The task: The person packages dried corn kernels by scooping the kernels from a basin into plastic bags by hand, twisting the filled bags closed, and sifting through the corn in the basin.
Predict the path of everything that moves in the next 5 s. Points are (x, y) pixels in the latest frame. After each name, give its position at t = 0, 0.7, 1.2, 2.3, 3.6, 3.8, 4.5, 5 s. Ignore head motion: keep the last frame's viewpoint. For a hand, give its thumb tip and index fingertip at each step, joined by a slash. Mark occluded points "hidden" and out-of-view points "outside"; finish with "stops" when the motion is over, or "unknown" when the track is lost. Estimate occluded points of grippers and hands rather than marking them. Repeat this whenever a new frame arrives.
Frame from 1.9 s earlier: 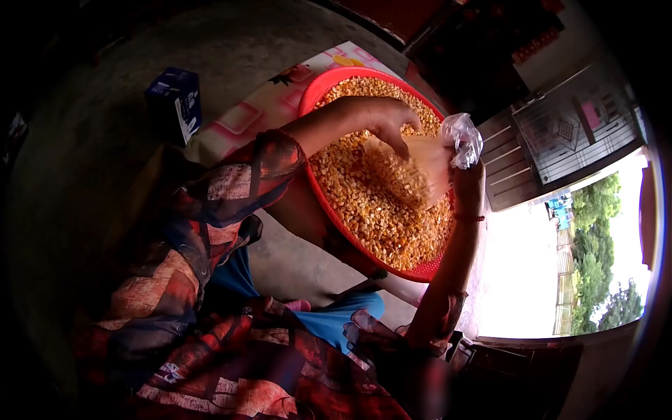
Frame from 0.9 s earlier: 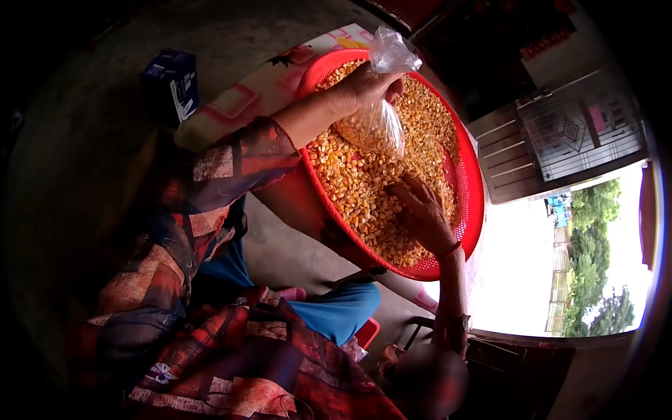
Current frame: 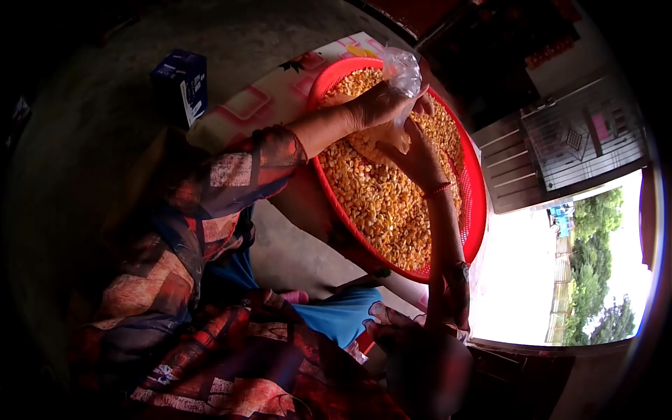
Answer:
clear plastic bag of corn kernels: (378, 136) (414, 151) (423, 155) (427, 169) (429, 160) (435, 161) (440, 159) (440, 155)
left hand: (427, 85)/(429, 110) (421, 102)/(414, 111) (437, 107)/(442, 99) (462, 135)/(461, 138) (457, 84)/(450, 96) (451, 82)/(444, 93) (437, 64)/(432, 77) (456, 64)/(452, 82)
right hand: (384, 143)/(398, 117) (452, 135)/(456, 135) (481, 137)/(471, 136) (480, 141)/(486, 131) (494, 153)/(481, 144) (512, 157)/(501, 141) (515, 167)/(525, 136) (495, 167)/(508, 145)

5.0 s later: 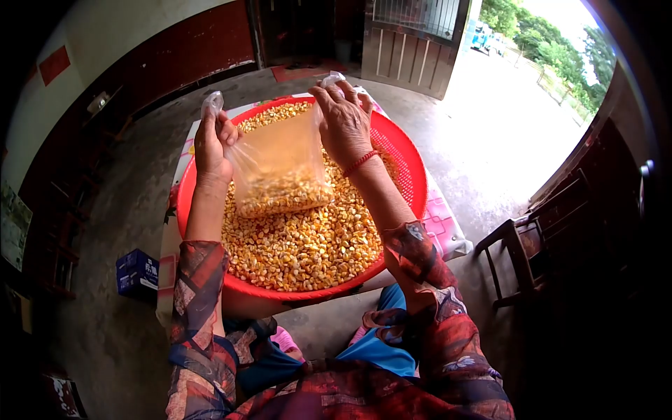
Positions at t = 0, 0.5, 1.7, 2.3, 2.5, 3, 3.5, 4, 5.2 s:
clear plastic bag of corn kernels: (279, 170) (279, 176) (278, 185) (278, 181) (281, 190) (281, 190) (280, 190) (283, 180) (280, 187)
left hand: (209, 107)/(224, 118) (220, 115)/(228, 109) (216, 116)/(220, 106) (233, 113)/(231, 101) (267, 111)/(271, 96) (261, 114)/(266, 110) (262, 136)/(277, 135) (256, 143)/(259, 150) (293, 153)/(287, 108)
right hand: (332, 113)/(313, 88) (315, 106)/(302, 73) (300, 143)/(283, 122) (290, 125)/(280, 89) (275, 161)/(269, 126) (276, 137)/(276, 147) (277, 145)/(279, 140) (323, 127)/(308, 89) (289, 115)/(280, 118)

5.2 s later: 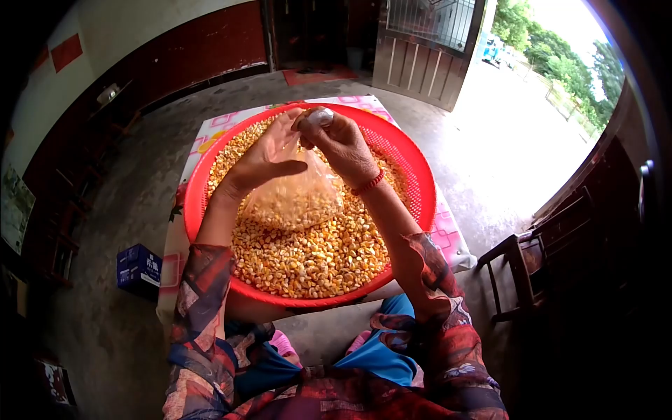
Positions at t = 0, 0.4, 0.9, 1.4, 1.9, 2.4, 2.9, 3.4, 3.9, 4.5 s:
clear plastic bag of corn kernels: (293, 193) (305, 200) (295, 195) (288, 205) (307, 207) (312, 210) (318, 211) (313, 192) (296, 181) (297, 193)
left hand: (308, 161)/(303, 115) (323, 159)/(329, 166) (289, 130)/(301, 143) (309, 147)/(308, 126) (319, 204)/(321, 189) (323, 197)/(326, 185) (326, 189)/(327, 177) (303, 138)/(309, 153) (265, 107)/(265, 143) (288, 121)/(291, 149)
right hand: (306, 122)/(297, 125) (308, 124)/(303, 116) (294, 181)/(294, 149) (282, 175)/(284, 176) (284, 163)/(286, 159) (282, 172)/(276, 160) (284, 157)/(287, 147) (316, 122)/(312, 124) (316, 126)/(297, 151) (300, 145)/(285, 161)

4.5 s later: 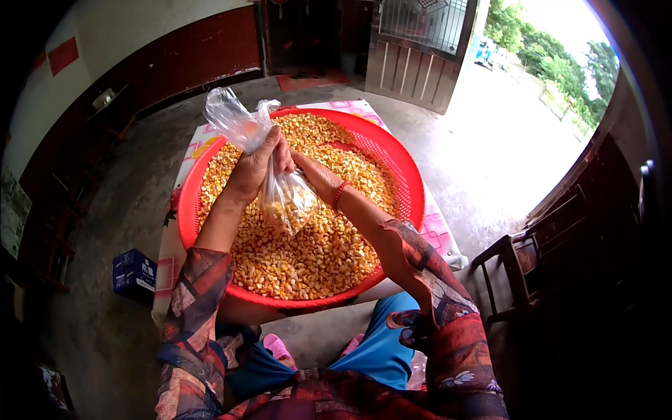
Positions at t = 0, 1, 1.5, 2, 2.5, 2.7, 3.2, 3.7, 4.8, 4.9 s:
clear plastic bag of corn kernels: (286, 197) (262, 187) (280, 206) (236, 188) (146, 327) (170, 353) (189, 346) hidden hidden hidden
left hand: (277, 127)/(280, 154) (231, 126)/(244, 146) (261, 127)/(270, 156) (185, 132)/(199, 151) (104, 306)/(116, 310) (135, 339)/(144, 340) (178, 342)/(185, 346) (176, 333)/(178, 333) (162, 185)/(168, 179) (220, 179)/(225, 171)
right hand: (289, 150)/(275, 166) (293, 168)/(304, 177) (284, 166)/(292, 187) (286, 180)/(296, 189) (285, 200)/(292, 199) (285, 201)/(289, 200) (290, 199)/(290, 198) (287, 198)/(292, 200) (288, 207)/(287, 201) (287, 207)/(287, 202)

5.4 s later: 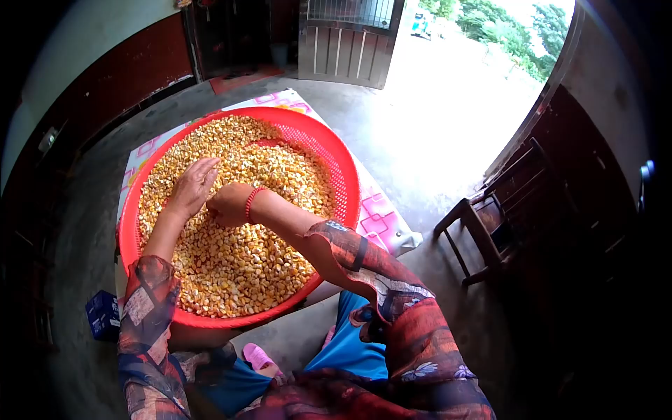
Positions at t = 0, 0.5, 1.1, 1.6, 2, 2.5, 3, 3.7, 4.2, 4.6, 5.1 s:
empty clear plastic bag: hidden hidden hidden hidden (413, 322) (410, 324) (409, 326) (436, 327) (432, 320) (368, 146) (208, 150)
left hand: (215, 172)/(217, 159) (218, 187)/(219, 182) (209, 188)/(209, 185) (211, 185)/(211, 184) (212, 184)/(213, 182) (211, 184)/(213, 182) (211, 184)/(214, 182) (211, 184)/(212, 181) (213, 187)/(214, 185) (212, 190)/(213, 185) (214, 170)/(195, 137)
right hand: (219, 217)/(219, 215) (219, 219)/(217, 213) (226, 204)/(220, 204) (424, 194)/(419, 188) (403, 343)/(401, 341) (400, 344)/(404, 343) (424, 340)/(424, 337) (455, 337)/(457, 332) (455, 295)/(453, 289) (372, 85)/(369, 74) (218, 114)/(212, 111)

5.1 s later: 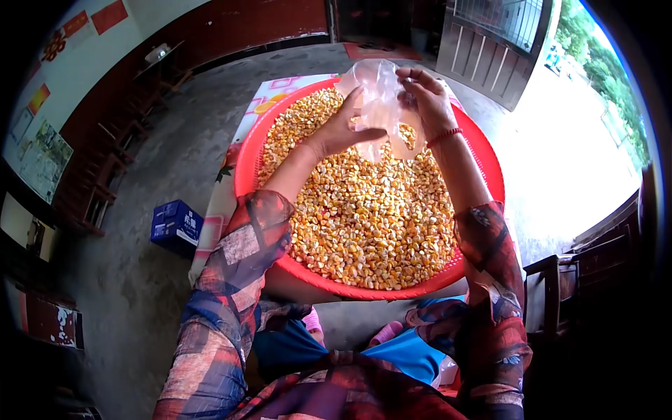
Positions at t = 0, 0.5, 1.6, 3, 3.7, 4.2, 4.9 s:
empty clear plastic bag: (380, 108) (377, 111) (361, 120) (373, 142) (373, 141) (366, 161) (367, 153)
left hand: (386, 131)/(363, 90) (346, 101)/(354, 96) (324, 92)/(333, 109) (357, 158)/(359, 122) (348, 162)/(344, 154) (344, 168)/(356, 144) (366, 172)/(374, 160)
right hand: (402, 78)/(397, 72) (401, 101)/(405, 77) (395, 121)/(396, 123) (384, 151)/(368, 118) (403, 150)/(394, 134) (374, 152)/(362, 150) (394, 154)/(389, 142)

